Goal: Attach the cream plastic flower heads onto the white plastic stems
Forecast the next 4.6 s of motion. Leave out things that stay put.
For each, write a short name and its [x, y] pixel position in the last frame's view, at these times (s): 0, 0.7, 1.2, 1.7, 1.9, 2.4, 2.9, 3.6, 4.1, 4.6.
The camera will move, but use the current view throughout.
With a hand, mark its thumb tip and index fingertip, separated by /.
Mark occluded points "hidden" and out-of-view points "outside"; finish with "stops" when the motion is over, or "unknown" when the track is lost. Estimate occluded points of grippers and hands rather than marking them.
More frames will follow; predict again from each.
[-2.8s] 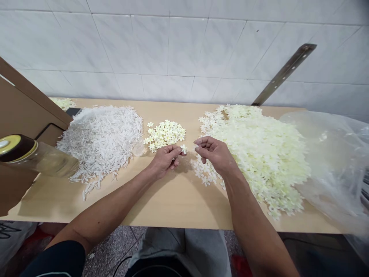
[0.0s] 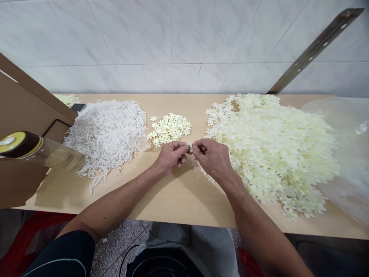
cream plastic flower head: [190, 148] [190, 147] [187, 142] [188, 141] [188, 142] [187, 141] [186, 141] [191, 147] stops
left hand: [193, 146]/[189, 150] [191, 146]/[188, 149] [188, 142]/[186, 147] [188, 141]/[185, 145] [188, 141]/[185, 146] [187, 141]/[183, 145] [187, 141]/[184, 145] [193, 145]/[190, 152] [193, 147]/[190, 153] [188, 142]/[189, 147]
right hand: [196, 147]/[194, 150] [196, 147]/[193, 148] [198, 141]/[198, 145] [197, 144]/[195, 145] [194, 145]/[196, 143] [195, 144]/[196, 145] [198, 144]/[201, 151] [207, 141]/[207, 147] [193, 149]/[198, 155] [196, 147]/[198, 153]

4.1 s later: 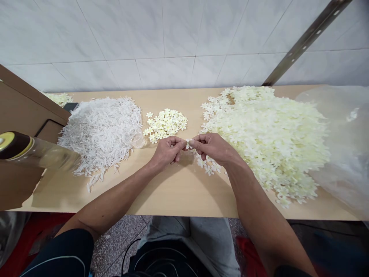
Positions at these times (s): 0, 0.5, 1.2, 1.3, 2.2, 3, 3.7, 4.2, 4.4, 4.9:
right hand: [189, 143]/[194, 149] [191, 140]/[194, 146] [193, 132]/[198, 145] [192, 132]/[197, 145] [205, 132]/[210, 142] [191, 143]/[191, 145] [196, 134]/[203, 147] [191, 136]/[200, 149] [192, 134]/[200, 148] [188, 135]/[192, 146]

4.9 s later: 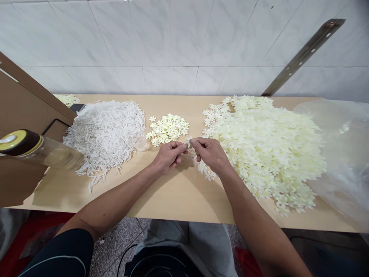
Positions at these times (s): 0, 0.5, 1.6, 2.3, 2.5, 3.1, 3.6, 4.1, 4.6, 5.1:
cream plastic flower head: [189, 143] [187, 145] [190, 147] [192, 146] [191, 146] [189, 148] [192, 153] [182, 157] [179, 145] [182, 147]
left hand: [190, 143]/[186, 150] [188, 142]/[183, 149] [190, 146]/[186, 152] [187, 142]/[186, 148] [187, 141]/[188, 148] [189, 144]/[185, 151] [192, 148]/[188, 154] [189, 144]/[188, 150] [185, 148]/[187, 139] [186, 148]/[191, 133]
right hand: [190, 140]/[193, 151] [204, 136]/[205, 143] [190, 147]/[192, 153] [196, 141]/[202, 153] [194, 143]/[205, 156] [194, 152]/[208, 161] [208, 143]/[207, 147] [206, 148]/[206, 151] [202, 141]/[200, 142] [183, 146]/[186, 150]

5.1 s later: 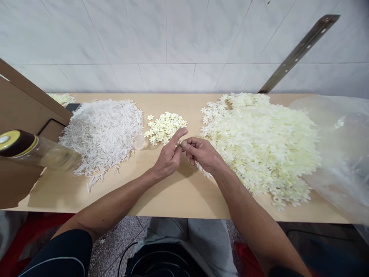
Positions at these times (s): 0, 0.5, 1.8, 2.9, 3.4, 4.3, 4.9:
cream plastic flower head: [180, 145] [186, 144] [204, 136] [198, 134] [192, 137] [190, 138] [185, 138]
left hand: [184, 146]/[188, 131] [187, 143]/[186, 142] [190, 141]/[192, 150] [187, 143]/[189, 148] [184, 141]/[187, 144] [186, 140]/[183, 141] [183, 136]/[181, 140]
right hand: [181, 144]/[184, 147] [188, 141]/[189, 149] [206, 133]/[205, 143] [200, 131]/[201, 141] [196, 131]/[200, 144] [195, 131]/[195, 144] [204, 127]/[200, 141]

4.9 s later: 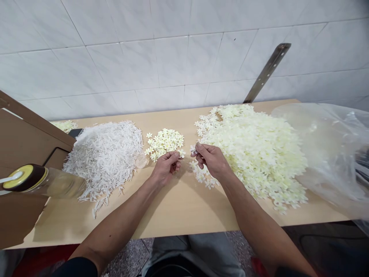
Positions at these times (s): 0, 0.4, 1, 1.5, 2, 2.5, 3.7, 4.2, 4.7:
right hand: [197, 143]/[196, 156] [199, 149]/[204, 157] [185, 156]/[187, 162] [186, 153]/[190, 161] [187, 150]/[189, 161] [188, 148]/[189, 156] [190, 152]/[203, 162] [185, 156]/[201, 162] [185, 158]/[195, 168]

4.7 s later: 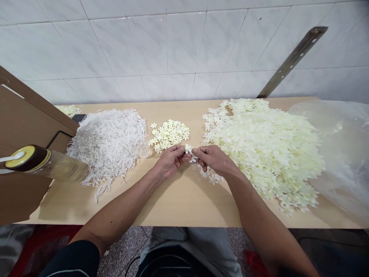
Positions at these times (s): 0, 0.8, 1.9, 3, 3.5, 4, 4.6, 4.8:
cream plastic flower head: [188, 148] [187, 148] [182, 145] [189, 151] [192, 150] [194, 147] [187, 149] [185, 149]
left hand: [187, 147]/[184, 150] [185, 147]/[182, 149] [182, 144]/[179, 146] [188, 148]/[186, 151] [185, 145]/[183, 150] [188, 146]/[186, 152] [186, 144]/[184, 149] [181, 141]/[178, 145]
right hand: [192, 151]/[201, 162] [214, 148]/[221, 155] [207, 144]/[205, 147] [189, 149]/[191, 155] [193, 147]/[198, 153] [197, 139]/[202, 152] [188, 151]/[191, 158] [189, 150]/[191, 157]

